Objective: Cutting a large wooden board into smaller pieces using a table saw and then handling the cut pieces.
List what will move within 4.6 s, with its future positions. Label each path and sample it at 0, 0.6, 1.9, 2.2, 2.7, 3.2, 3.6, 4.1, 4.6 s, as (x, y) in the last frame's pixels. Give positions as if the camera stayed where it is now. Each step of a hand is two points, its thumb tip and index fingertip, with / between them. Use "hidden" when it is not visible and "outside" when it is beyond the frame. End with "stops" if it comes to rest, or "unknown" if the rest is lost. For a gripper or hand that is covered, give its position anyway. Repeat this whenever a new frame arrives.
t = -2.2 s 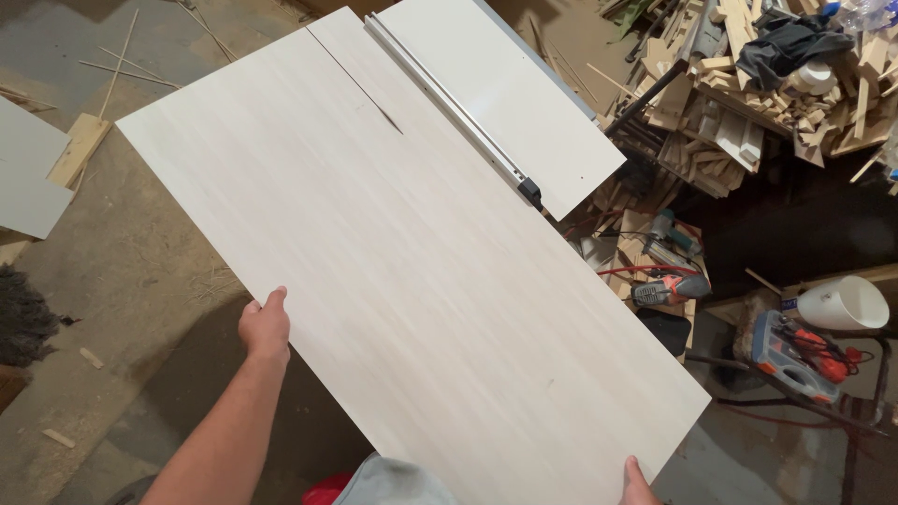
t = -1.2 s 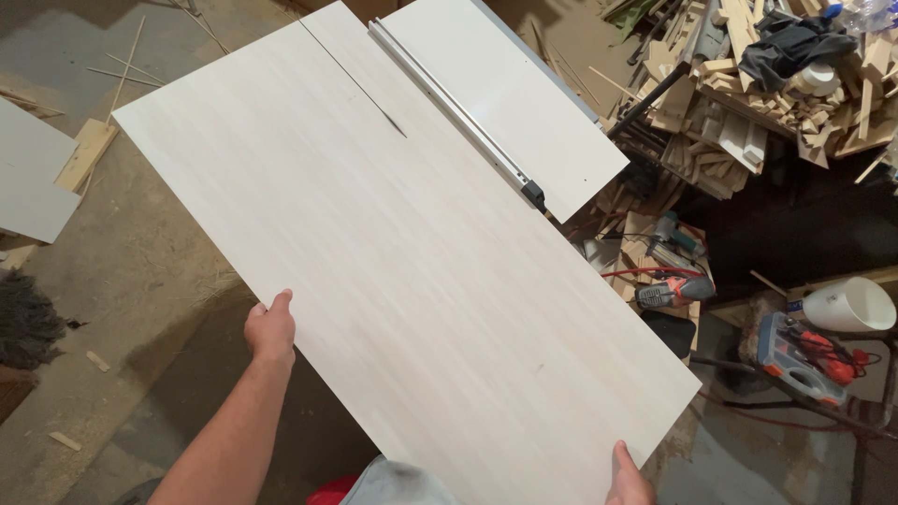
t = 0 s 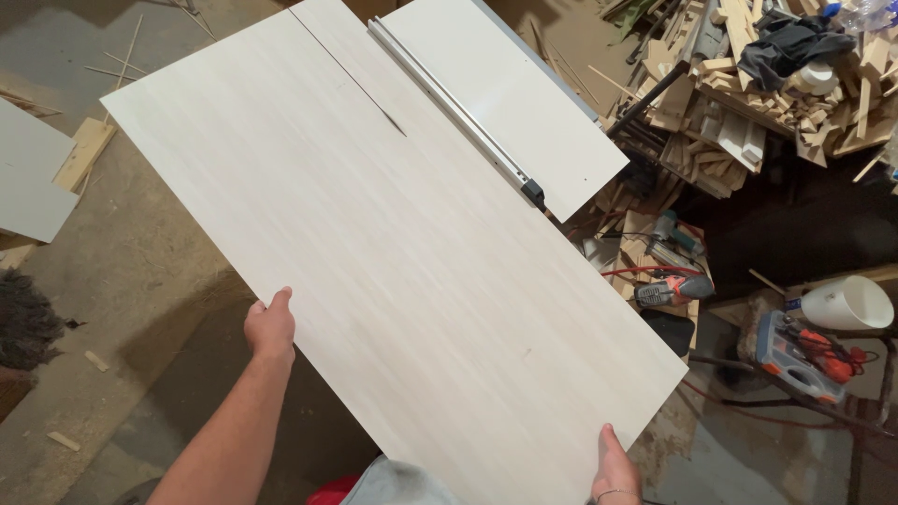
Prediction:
large pale wood-grain board: (397, 230) (390, 224) (377, 212) (373, 209) (369, 204) (363, 198) (358, 192) (352, 185) (345, 178)
left hand: (285, 289)/(263, 304) (277, 281)/(274, 303) (270, 271)/(264, 290) (267, 266)/(249, 285) (264, 258)/(244, 278) (258, 249)/(239, 271) (253, 243)/(234, 266) (247, 232)/(222, 256) (245, 231)/(219, 254)
right hand: (604, 423)/(607, 451) (598, 417)/(603, 445) (582, 401)/(583, 420) (578, 397)/(584, 420) (573, 391)/(572, 409) (566, 384)/(571, 407) (561, 379)/(564, 401) (555, 370)/(558, 394) (550, 361)/(552, 385)

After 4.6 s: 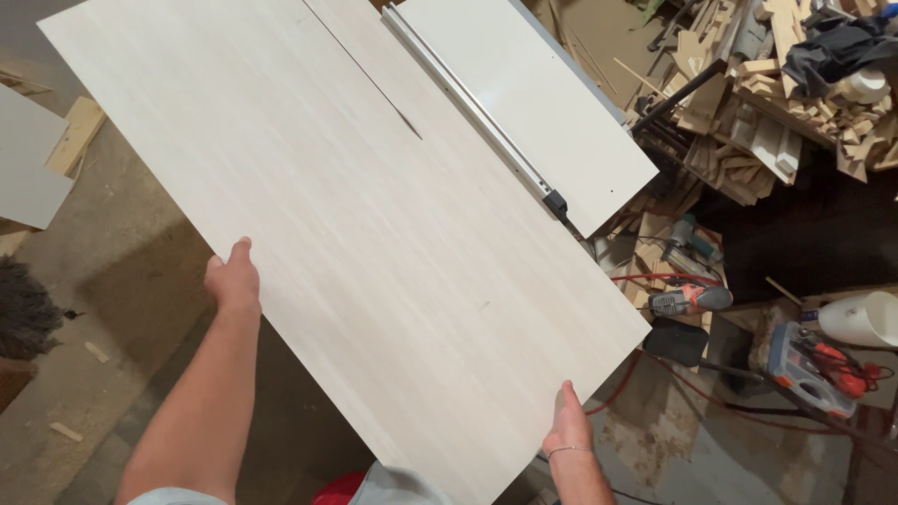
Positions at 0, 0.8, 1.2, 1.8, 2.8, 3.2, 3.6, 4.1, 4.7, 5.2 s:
large pale wood-grain board: (354, 182) (342, 167) (339, 161) (337, 154) (334, 144) (333, 138) (327, 132) (321, 122) (315, 114) (312, 111)
left hand: (246, 241)/(218, 262) (242, 237)/(213, 259) (238, 230)/(209, 253) (232, 222)/(205, 244) (449, 414)/(435, 350) (454, 447)/(465, 377) (450, 440)/(458, 369) (443, 430)/(452, 361) (437, 424)/(446, 353) (432, 419)/(444, 349)
right hand: (565, 379)/(564, 401) (554, 365)/(552, 383) (547, 368)/(548, 384) (539, 359)/(535, 373) (528, 344)/(523, 359) (524, 338)/(518, 351) (519, 333)/(512, 345) (514, 325)/(506, 338) (508, 318)/(501, 330) (506, 316)/(506, 323)

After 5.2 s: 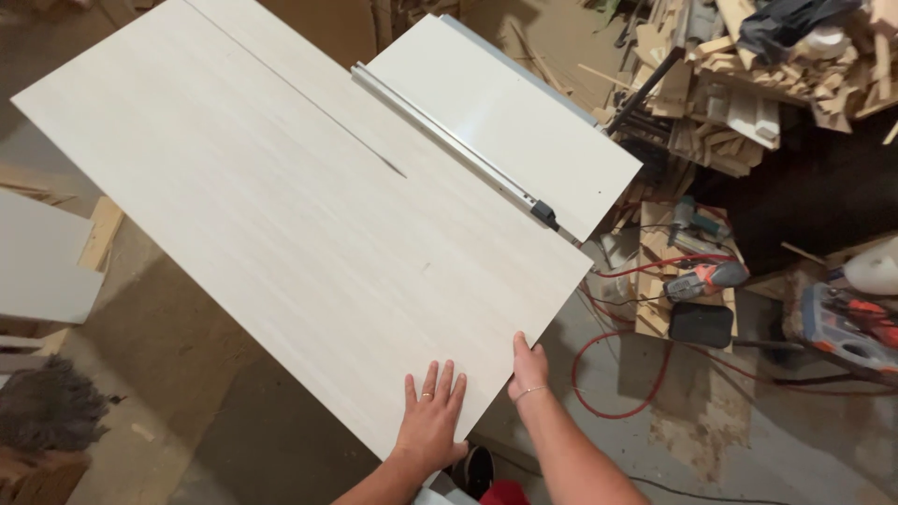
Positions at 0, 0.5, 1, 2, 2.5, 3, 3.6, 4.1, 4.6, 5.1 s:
large pale wood-grain board: (303, 175) (303, 171) (304, 188) (298, 184) (296, 180) (293, 178) (290, 176) (287, 173) stops
left hand: (464, 446)/(464, 375) (466, 446)/(466, 376) (480, 422)/(465, 369) (492, 370)/(478, 330) (493, 353)/(477, 318) (488, 346)/(470, 313) (481, 338)/(463, 306) (477, 337)/(460, 301) (473, 332)/(456, 298) (470, 330)/(452, 296)
right hand: (520, 331)/(522, 338) (558, 321)/(529, 288) (566, 300)/(527, 282) (552, 289)/(517, 268) (546, 283)/(511, 261) (537, 281)/(501, 253) (528, 274)/(497, 247) (528, 268)/(497, 244) (524, 264)/(495, 238) (523, 258)/(493, 235)

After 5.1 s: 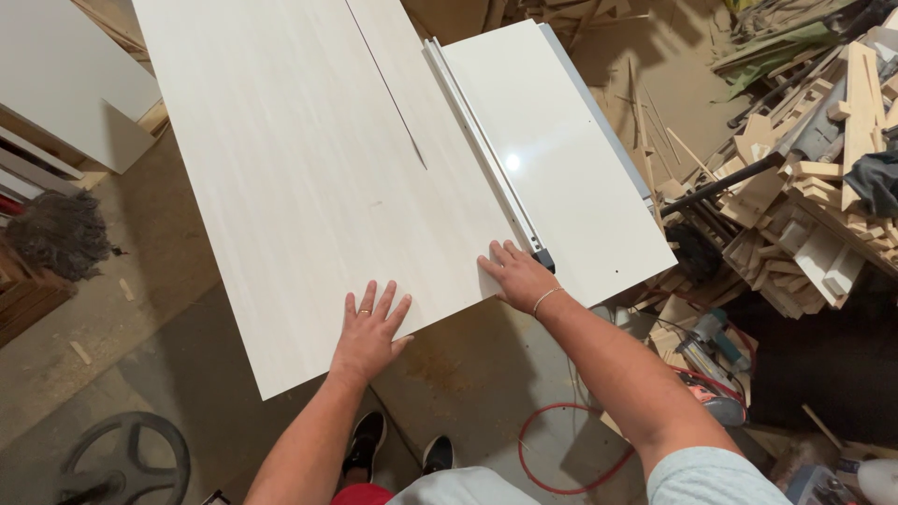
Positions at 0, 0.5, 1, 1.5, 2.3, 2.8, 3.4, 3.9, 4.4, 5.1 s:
large pale wood-grain board: (299, 111) (300, 111) (297, 106) (295, 103) (290, 95) (284, 86) (282, 79) (277, 67) (270, 60) (275, 58)
left hand: (411, 340)/(410, 299) (407, 332)/(406, 291) (404, 324)/(404, 283) (402, 319)/(401, 279) (413, 303)/(404, 263) (429, 292)/(406, 247) (426, 284)/(400, 237) (425, 276)/(399, 230) (421, 270)/(395, 225) (419, 262)/(394, 220)
right hand: (499, 296)/(480, 259) (496, 287)/(477, 251) (493, 280)/(474, 243) (491, 275)/(472, 239) (485, 266)/(466, 231) (483, 264)/(464, 228) (478, 257)/(460, 222) (475, 252)/(457, 215) (475, 248)/(456, 212) (476, 240)/(455, 206)

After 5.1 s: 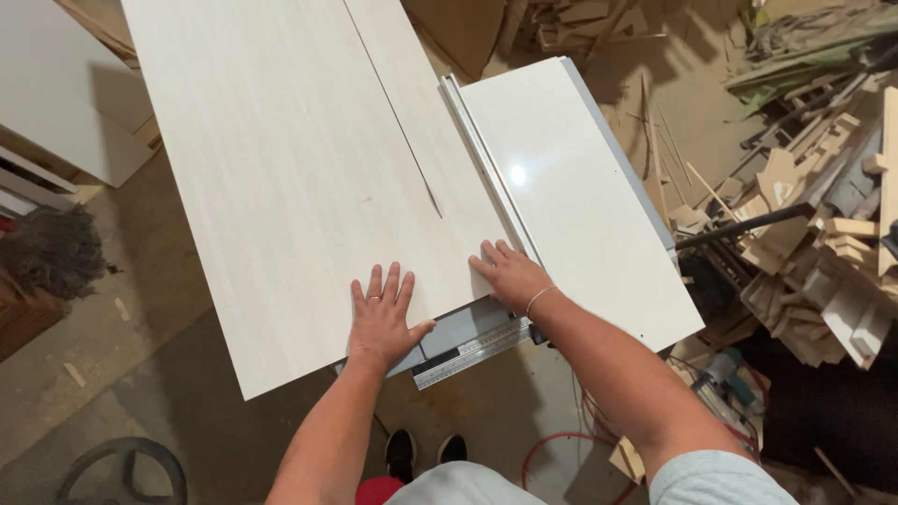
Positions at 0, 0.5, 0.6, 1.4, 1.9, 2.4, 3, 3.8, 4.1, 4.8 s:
large pale wood-grain board: (288, 111) (284, 102) (285, 101) (285, 99) (285, 97) stops
left hand: (436, 325)/(410, 277) (429, 313)/(404, 265) (428, 311)/(403, 263) (425, 302)/(401, 255) unknown
right hand: (495, 296)/(473, 259) (487, 285)/(470, 244) (485, 282)/(469, 242) (482, 274)/(466, 235) (480, 272)/(464, 232) (478, 268)/(463, 228) (476, 262)/(461, 222) (474, 256)/(458, 215) (472, 255)/(457, 214) (470, 249)/(455, 209)

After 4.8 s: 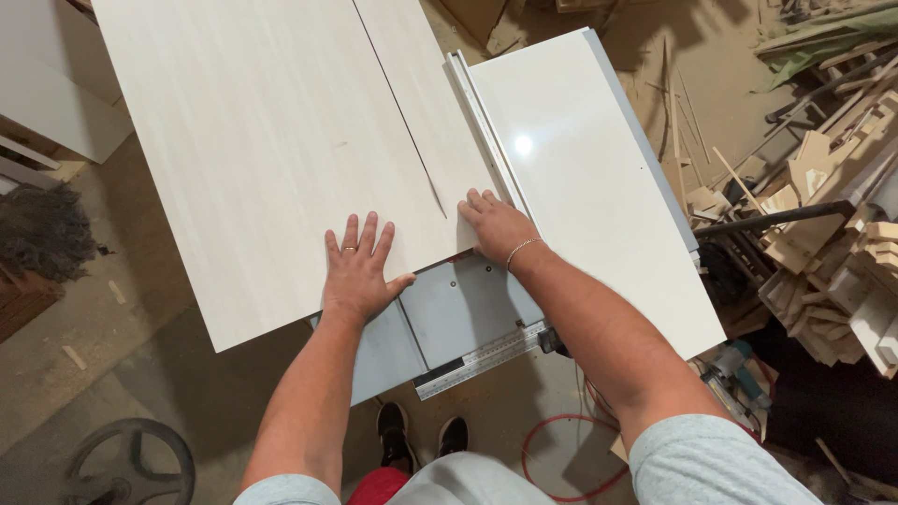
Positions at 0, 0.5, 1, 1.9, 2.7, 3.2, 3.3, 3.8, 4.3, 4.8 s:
left hand: (416, 280)/(391, 228) (416, 274)/(390, 224) (414, 271)/(389, 220) (409, 261)/(385, 210) (405, 258)/(381, 209) (406, 256)/(382, 207) (405, 256)/(382, 207) (404, 254)/(381, 204) stops
right hand: (478, 249)/(462, 205) (477, 247)/(462, 203) (476, 243)/(460, 198) (473, 233)/(457, 189) (471, 231)/(455, 188) (471, 229)/(454, 185) (472, 229)/(454, 185) (471, 228)/(453, 183) stops

